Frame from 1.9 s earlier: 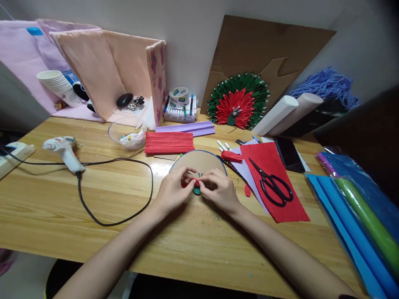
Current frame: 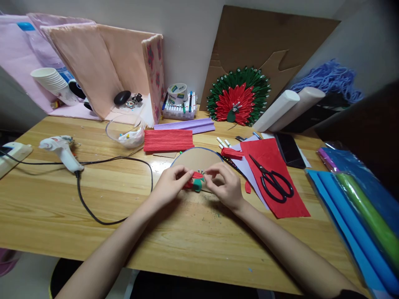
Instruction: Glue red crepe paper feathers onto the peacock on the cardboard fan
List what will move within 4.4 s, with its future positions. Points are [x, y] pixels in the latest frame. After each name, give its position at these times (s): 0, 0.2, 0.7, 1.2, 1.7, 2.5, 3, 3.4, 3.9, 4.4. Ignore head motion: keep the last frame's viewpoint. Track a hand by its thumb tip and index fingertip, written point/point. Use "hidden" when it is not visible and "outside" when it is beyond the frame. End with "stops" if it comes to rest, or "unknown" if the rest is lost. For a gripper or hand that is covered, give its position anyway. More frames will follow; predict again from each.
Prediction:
left hand: [195, 172]/[193, 180] [196, 173]/[193, 180] [196, 173]/[195, 172] [197, 179]/[199, 176] [198, 181]/[199, 180] [195, 180]/[196, 179] [196, 180]/[197, 180] [188, 173]/[189, 174] [198, 174]/[197, 179] [200, 174]/[198, 176]

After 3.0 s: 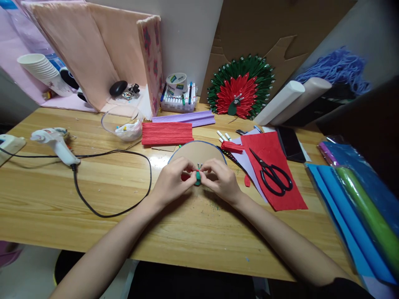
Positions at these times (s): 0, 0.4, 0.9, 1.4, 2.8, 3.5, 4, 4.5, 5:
left hand: [195, 173]/[196, 174] [187, 166]/[188, 167] [198, 168]/[196, 173] [199, 168]/[197, 170] [200, 172]/[198, 172] [201, 171]/[199, 172] [201, 171]/[200, 174] [200, 171]/[199, 174] [198, 174]/[197, 175]

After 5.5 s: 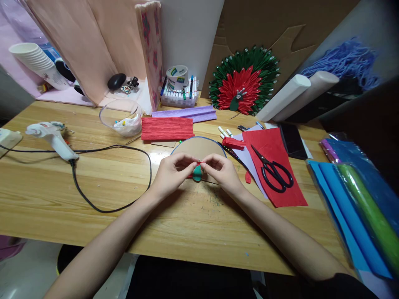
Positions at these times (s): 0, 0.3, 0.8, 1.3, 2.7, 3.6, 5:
left hand: [198, 165]/[198, 163] [198, 163]/[197, 163] [197, 164]/[195, 158] [199, 166]/[196, 160] [196, 166]/[199, 164] [197, 171]/[198, 172] [184, 162]/[186, 161]

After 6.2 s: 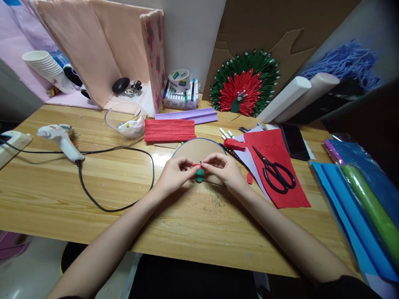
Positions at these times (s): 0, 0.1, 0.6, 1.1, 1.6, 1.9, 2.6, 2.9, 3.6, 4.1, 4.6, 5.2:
small red crepe paper feather: [199, 166] [199, 166] [199, 166] [199, 165] [190, 166] [191, 168] [194, 166] [196, 169] [195, 167] [193, 170] stops
left hand: [202, 168]/[199, 168] [202, 167]/[199, 169] [200, 163]/[198, 169] [198, 161]/[197, 169] [189, 162]/[186, 166] [190, 164]/[186, 170] [198, 168]/[195, 171] [197, 165]/[193, 174] [198, 166]/[194, 172] [193, 167]/[189, 173] stops
right hand: [203, 166]/[205, 163] [203, 166]/[205, 163] [201, 168]/[204, 163] [203, 164]/[205, 162] [210, 157]/[210, 155] [209, 159]/[208, 157] [200, 168]/[201, 162] [200, 168]/[201, 163] [200, 168]/[201, 164] [203, 166]/[202, 163] [203, 165]/[203, 163] [201, 171]/[196, 172]

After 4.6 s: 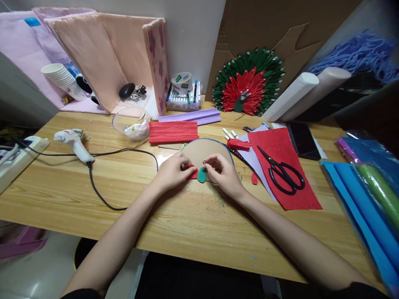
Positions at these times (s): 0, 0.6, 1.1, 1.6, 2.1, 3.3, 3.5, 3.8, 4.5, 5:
left hand: [195, 168]/[190, 172] [195, 169]/[189, 172] [192, 167]/[188, 170] [189, 165]/[185, 169] [189, 164]/[186, 167] [189, 166]/[189, 167] [187, 165]/[186, 166] [189, 168]/[191, 165] [192, 167]/[188, 168] [196, 167]/[194, 168]
right hand: [206, 165]/[205, 163] [203, 172]/[199, 172] [202, 174]/[195, 175] [202, 174]/[195, 175] [202, 174]/[196, 174] [201, 175]/[196, 175] [202, 174]/[197, 170] [204, 173]/[200, 167] [214, 163]/[212, 161] [206, 172]/[204, 171]

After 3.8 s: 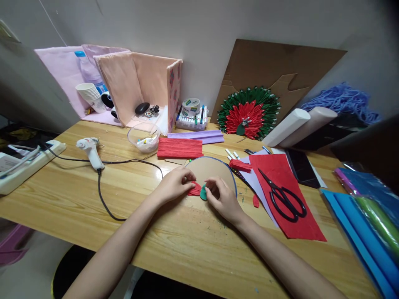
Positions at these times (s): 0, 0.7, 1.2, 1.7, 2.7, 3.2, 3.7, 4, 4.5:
small red crepe paper feather: [197, 186] [198, 187] [203, 185] [206, 186] [208, 182] [231, 168] [232, 176] stops
left hand: [194, 184]/[195, 181] [197, 183]/[192, 183] [201, 183]/[199, 184] [203, 182]/[201, 188] [207, 183]/[206, 184] [232, 166]/[230, 169] [235, 172]/[233, 171] [234, 172]/[233, 170] [233, 175]/[233, 177]
right hand: [208, 190]/[205, 183] [218, 181]/[216, 179] [210, 189]/[208, 187] [211, 194]/[207, 194] [212, 187]/[210, 183] [233, 172]/[233, 168] [235, 173]/[233, 176] [236, 176]/[235, 176] [236, 177]/[233, 175]

